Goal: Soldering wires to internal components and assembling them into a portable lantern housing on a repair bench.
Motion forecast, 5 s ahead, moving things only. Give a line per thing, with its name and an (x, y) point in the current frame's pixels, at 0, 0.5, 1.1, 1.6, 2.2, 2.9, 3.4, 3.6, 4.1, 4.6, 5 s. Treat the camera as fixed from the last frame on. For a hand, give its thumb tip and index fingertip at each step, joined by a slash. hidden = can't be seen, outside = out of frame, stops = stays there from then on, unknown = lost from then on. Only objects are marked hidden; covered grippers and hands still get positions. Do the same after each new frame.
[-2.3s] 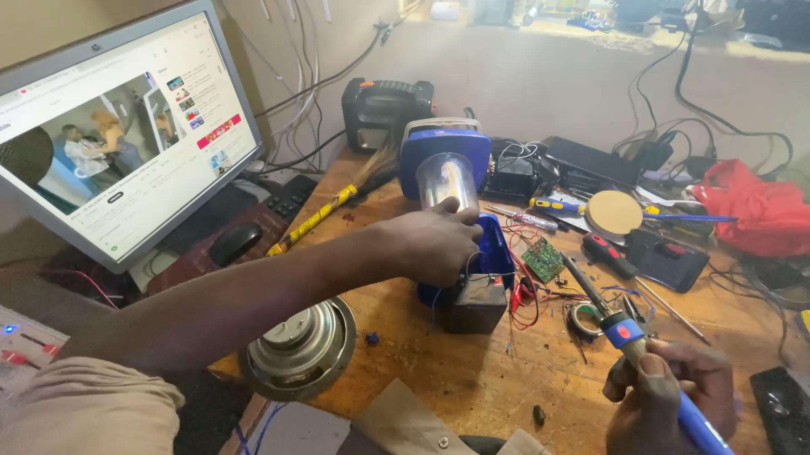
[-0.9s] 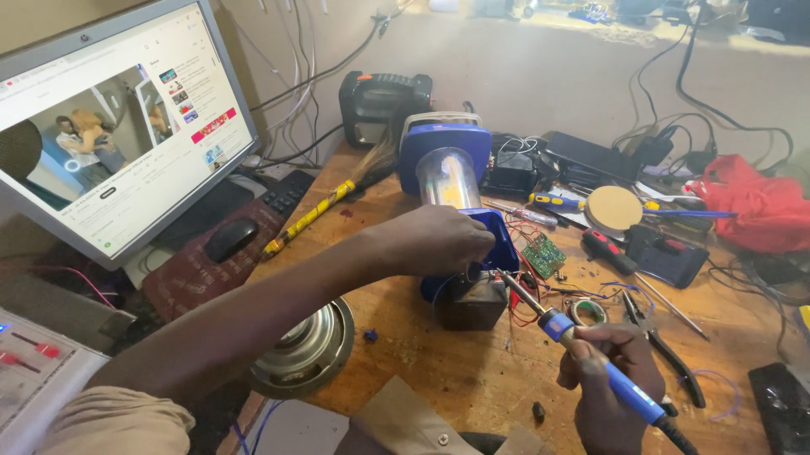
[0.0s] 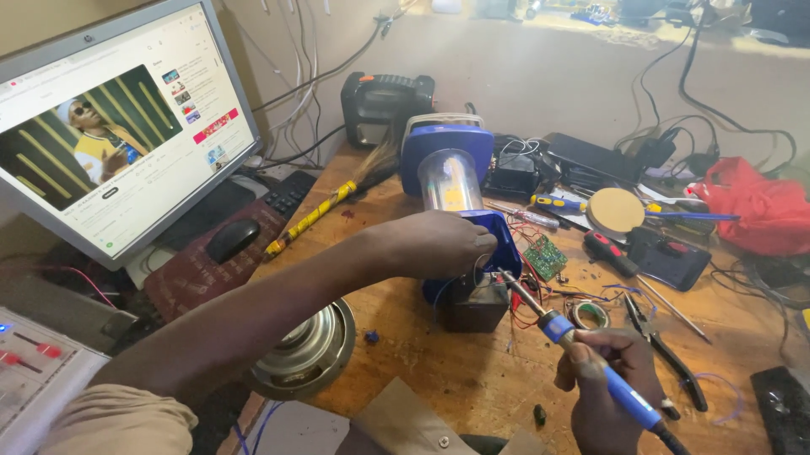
blue soldering iron: (575, 341) (540, 299) (526, 288) (539, 288) (542, 303) (569, 341) (573, 336) (572, 332) (528, 242) (514, 248) (515, 255)
left hand: (464, 258)/(469, 264) (466, 261)/(470, 265) (466, 257)/(472, 263) (473, 260)/(474, 261) (468, 259)/(484, 265) (476, 259)/(485, 236) (476, 257)/(493, 232) (476, 263)/(494, 234) (477, 262)/(488, 227) (476, 263)/(490, 235) (468, 262)/(472, 263)
right hand: (580, 343)/(584, 338) (509, 325)/(540, 298) (500, 302)/(525, 281) (511, 300)/(542, 279) (519, 314)/(541, 298) (564, 346)/(570, 342) (569, 335)/(577, 328) (568, 329)/(576, 322) (503, 263)/(522, 240) (494, 262)/(503, 237) (497, 273)/(508, 255)

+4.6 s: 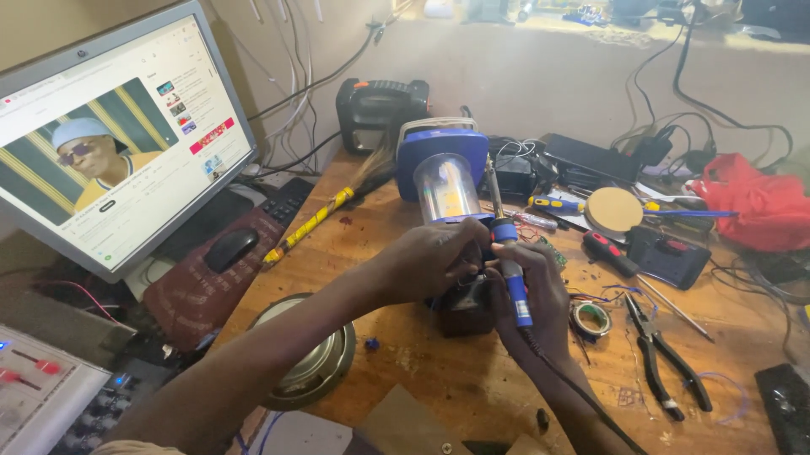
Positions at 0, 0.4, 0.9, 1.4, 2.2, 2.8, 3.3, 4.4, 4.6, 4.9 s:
blue soldering iron: (509, 253) (511, 260) (554, 315) (559, 354) (560, 346) (560, 343) (561, 344) stops
left hand: (472, 268)/(485, 240) (464, 267)/(468, 268) (469, 271)/(483, 265) (474, 270)/(477, 271) stops
right hand: (490, 267)/(498, 242) (493, 278)/(504, 260) (537, 319)/(547, 309) (562, 358)/(559, 352) (561, 347)/(558, 347) (559, 344)/(559, 340) (562, 347)/(560, 341) (567, 350)/(563, 343) stops

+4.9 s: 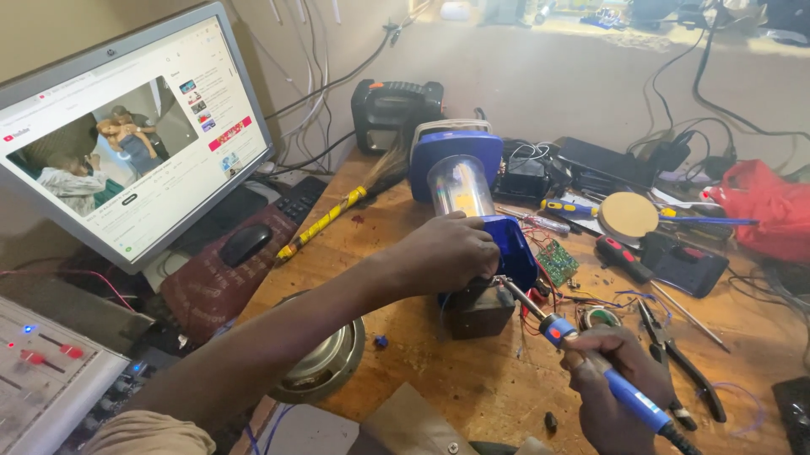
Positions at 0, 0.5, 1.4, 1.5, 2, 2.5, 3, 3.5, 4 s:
blue soldering iron: (577, 349) (593, 349) (526, 236) (524, 237) (549, 236) (517, 242) (507, 239) (535, 310) (529, 326)
thin red wire: (490, 270) (485, 274) (492, 254) (490, 255) (480, 258) (489, 249) (486, 245) stops
left hand: (478, 267)/(487, 274) (472, 265)/(484, 268) (490, 262)/(486, 255) (489, 259)/(485, 253) (482, 262)/(471, 258) (481, 251)/(479, 228) (478, 252)/(482, 244) (474, 249)/(466, 247) (477, 248)/(470, 242)
right hand: (579, 350)/(572, 348) (597, 354)/(594, 345) (502, 262)/(507, 236) (503, 261)/(507, 239) (531, 257)/(528, 241) (500, 254)/(500, 243) (494, 253)/(490, 241) (530, 319)/(516, 319) (521, 334)/(509, 333)

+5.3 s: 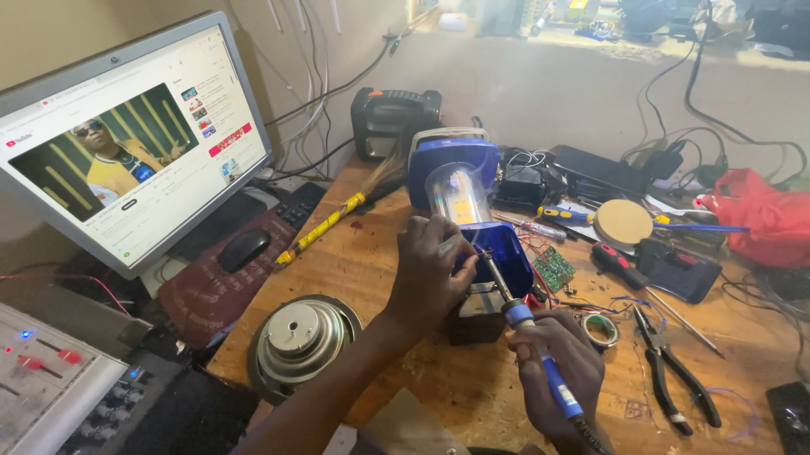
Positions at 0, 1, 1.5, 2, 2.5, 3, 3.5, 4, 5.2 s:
blue soldering iron: (528, 334) (529, 336) (532, 334) (544, 344) (737, 403) outside outside outside outside
thin red wire: (478, 252) (478, 253) (479, 254) (482, 255) (485, 255) (492, 249) (504, 258) (504, 261) (493, 264)
left hand: (475, 258)/(466, 252) (473, 259)/(466, 256) (474, 259)/(467, 255) (475, 260)/(468, 257) (475, 258)/(469, 258) (482, 255)/(479, 253) (495, 266)/(490, 260) (491, 268)/(490, 262) (491, 262)/(483, 267)
right hand: (525, 343)/(510, 341) (525, 345)/(512, 347) (528, 344)/(514, 343) (544, 354)/(525, 351) (779, 453)/(745, 408) outside outside (728, 392)/(697, 384) (496, 262)/(507, 263)

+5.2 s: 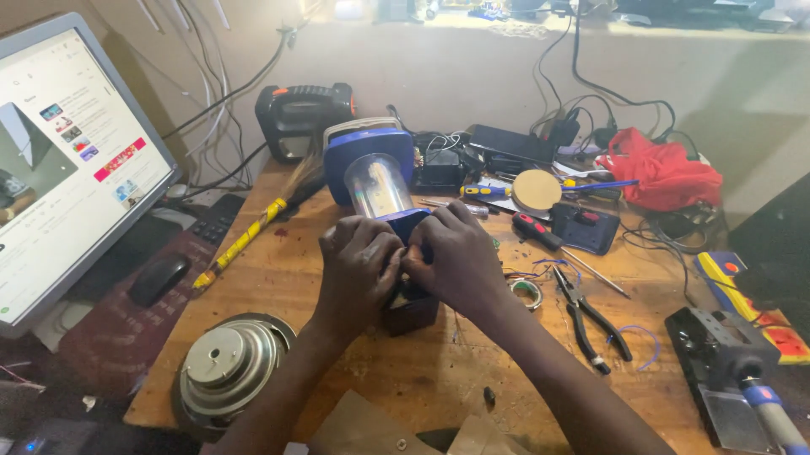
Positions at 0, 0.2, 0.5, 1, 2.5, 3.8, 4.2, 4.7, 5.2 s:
right hand: (411, 248)/(421, 247) (448, 228)/(448, 229) (416, 252)/(411, 237) (412, 255)/(410, 240) (412, 247)/(416, 242) (415, 245)/(419, 245) (417, 254)/(409, 244) (407, 246)/(409, 250) (412, 242)/(402, 238)

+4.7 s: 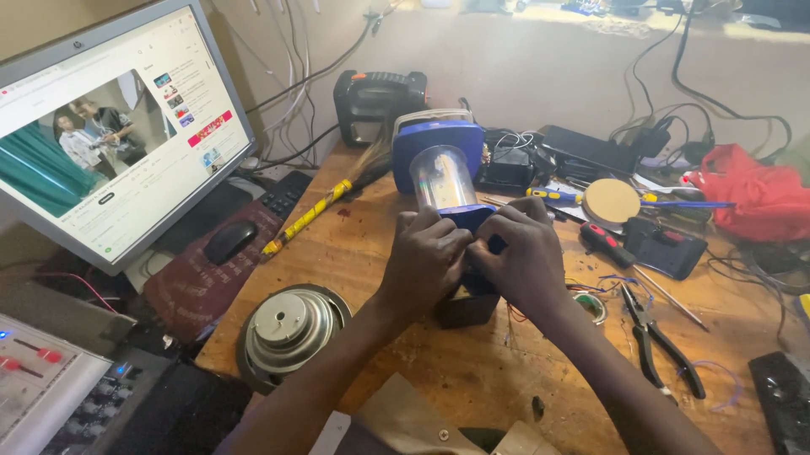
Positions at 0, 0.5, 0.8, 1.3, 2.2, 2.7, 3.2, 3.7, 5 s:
thin red wire: hidden hidden hidden hidden (473, 241) (472, 239) (473, 237) (472, 237) (457, 253)
left hand: (475, 244)/(469, 238) (465, 244)/(466, 238) (467, 244)/(468, 237) (467, 245)/(468, 237) (465, 244)/(467, 241) (467, 239)/(467, 234) (468, 240)/(466, 234) (471, 238)/(467, 233) (632, 390)/(663, 400)
right hand: (478, 241)/(480, 244) (484, 238)/(474, 231) (476, 240)/(478, 239) (472, 238)/(480, 242) (554, 221)/(558, 207) (487, 241)/(485, 231) (482, 244)/(475, 232) (478, 243)/(476, 236) outside

